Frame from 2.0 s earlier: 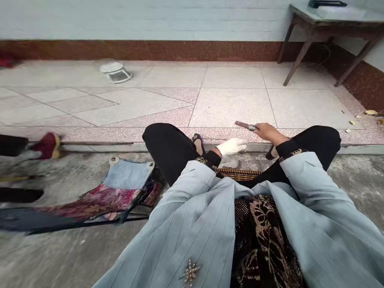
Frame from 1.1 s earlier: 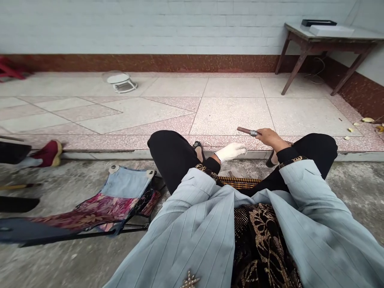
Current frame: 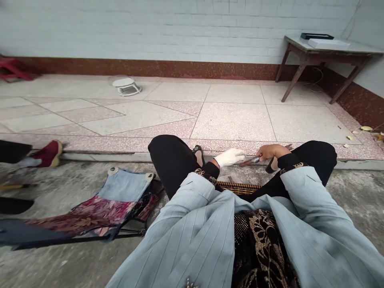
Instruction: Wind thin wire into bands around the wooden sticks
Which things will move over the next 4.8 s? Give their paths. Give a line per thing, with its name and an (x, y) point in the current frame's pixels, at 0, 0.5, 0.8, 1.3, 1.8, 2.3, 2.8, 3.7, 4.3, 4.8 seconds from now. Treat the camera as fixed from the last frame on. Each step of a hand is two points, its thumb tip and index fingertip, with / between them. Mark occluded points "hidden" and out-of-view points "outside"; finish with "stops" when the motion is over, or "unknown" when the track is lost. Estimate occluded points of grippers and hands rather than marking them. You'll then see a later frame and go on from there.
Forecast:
wooden stick with wire band: (257, 160) (248, 142) (254, 152) (251, 136) (253, 163) (255, 133) (252, 162) (251, 158) (256, 138) (249, 124)
left hand: (244, 158)/(243, 161) (245, 154)/(244, 159) (244, 159)/(242, 163) (247, 154)/(246, 159) (244, 158)/(243, 161) (246, 157)/(246, 161) (240, 151)/(241, 154) (243, 153)/(243, 155) (243, 152)/(243, 156) (233, 137)/(235, 140)
right hand: (261, 162)/(258, 162) (250, 146)/(250, 148) (256, 157)/(254, 157) (252, 141)/(249, 140) (258, 165)/(253, 164) (257, 138)/(253, 136) (258, 165)/(253, 166) (255, 163)/(247, 161) (258, 142)/(257, 141) (250, 130)/(249, 132)

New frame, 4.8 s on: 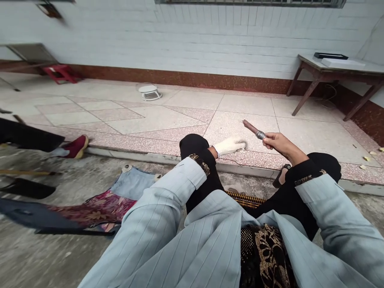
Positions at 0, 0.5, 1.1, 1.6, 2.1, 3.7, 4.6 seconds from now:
wooden stick with wire band: (260, 135) (260, 153) (263, 136) (264, 163) (265, 136) (260, 148) (258, 166)
right hand: (261, 141)/(260, 143) (260, 157)/(257, 155) (263, 142)/(260, 142) (266, 165)/(266, 167) (265, 141)/(263, 141) (262, 153)/(257, 153) (263, 170)/(257, 170)

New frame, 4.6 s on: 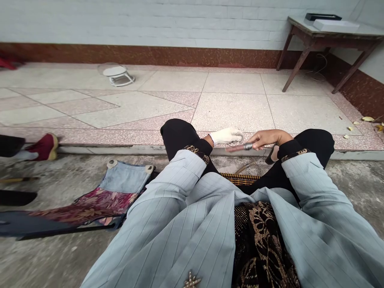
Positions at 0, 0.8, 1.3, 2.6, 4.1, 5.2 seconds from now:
wooden stick with wire band: (249, 146) (254, 144) (250, 122) (255, 125) (253, 137) (250, 136)
right hand: (253, 150)/(248, 150) (256, 146)/(254, 146) (252, 127)/(249, 126) (257, 129)/(257, 128) (257, 143)/(251, 143) (255, 141)/(249, 142)

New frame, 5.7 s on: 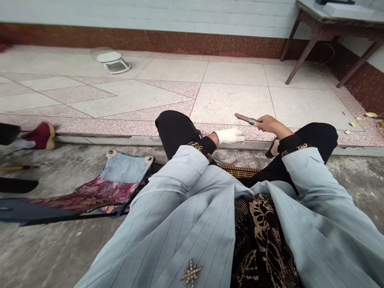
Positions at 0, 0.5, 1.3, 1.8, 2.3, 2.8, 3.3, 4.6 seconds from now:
wooden stick with wire band: (253, 122) (251, 125) (254, 142) (256, 113) (252, 143) (249, 124) (247, 138) (248, 136)
left hand: (244, 140)/(243, 141) (245, 132)/(245, 137) (243, 140)/(242, 141) (245, 136)/(243, 140) (244, 131)/(243, 135) (245, 143)/(242, 146) (243, 151)/(240, 152) (239, 134)/(237, 136)
right hand: (254, 125)/(257, 129) (254, 130)/(254, 132) (256, 145)/(258, 144) (255, 117)/(257, 119) (257, 147)/(258, 147) (250, 128)/(255, 131) (251, 140)/(250, 141) (253, 139)/(248, 139)

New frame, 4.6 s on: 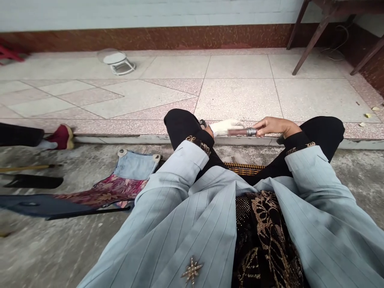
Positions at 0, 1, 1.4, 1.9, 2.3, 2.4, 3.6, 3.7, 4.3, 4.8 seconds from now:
wooden stick with wire band: (251, 132) (249, 121) (250, 114) (254, 144) (253, 112) (252, 113) (254, 114) (255, 116) (253, 142) (256, 120)
right hand: (257, 136)/(251, 135) (253, 130)/(251, 131) (252, 120)/(252, 121) (257, 145)/(256, 146) (254, 117)/(254, 118) (253, 118)/(254, 118) (258, 119)/(256, 119) (258, 121)/(257, 121) (258, 143)/(254, 145) (257, 123)/(256, 122)

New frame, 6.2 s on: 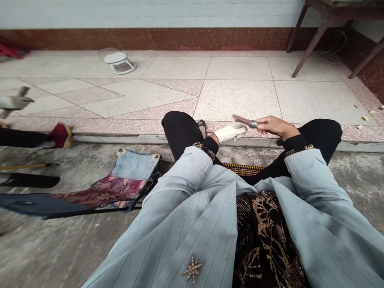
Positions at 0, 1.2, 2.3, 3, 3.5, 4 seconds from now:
wooden stick with wire band: (253, 124) (252, 103) (253, 116) (252, 107) (245, 97) (254, 94)
left hand: (248, 132)/(246, 136) (246, 123)/(245, 127) (241, 103)/(239, 107) (240, 105)/(239, 108) (241, 101)/(239, 105) (242, 104)/(241, 109)
right hand: (257, 129)/(250, 128) (252, 107)/(250, 106) (256, 116)/(251, 118) (251, 108)/(251, 110) (247, 99)/(241, 98) (254, 96)/(253, 96)

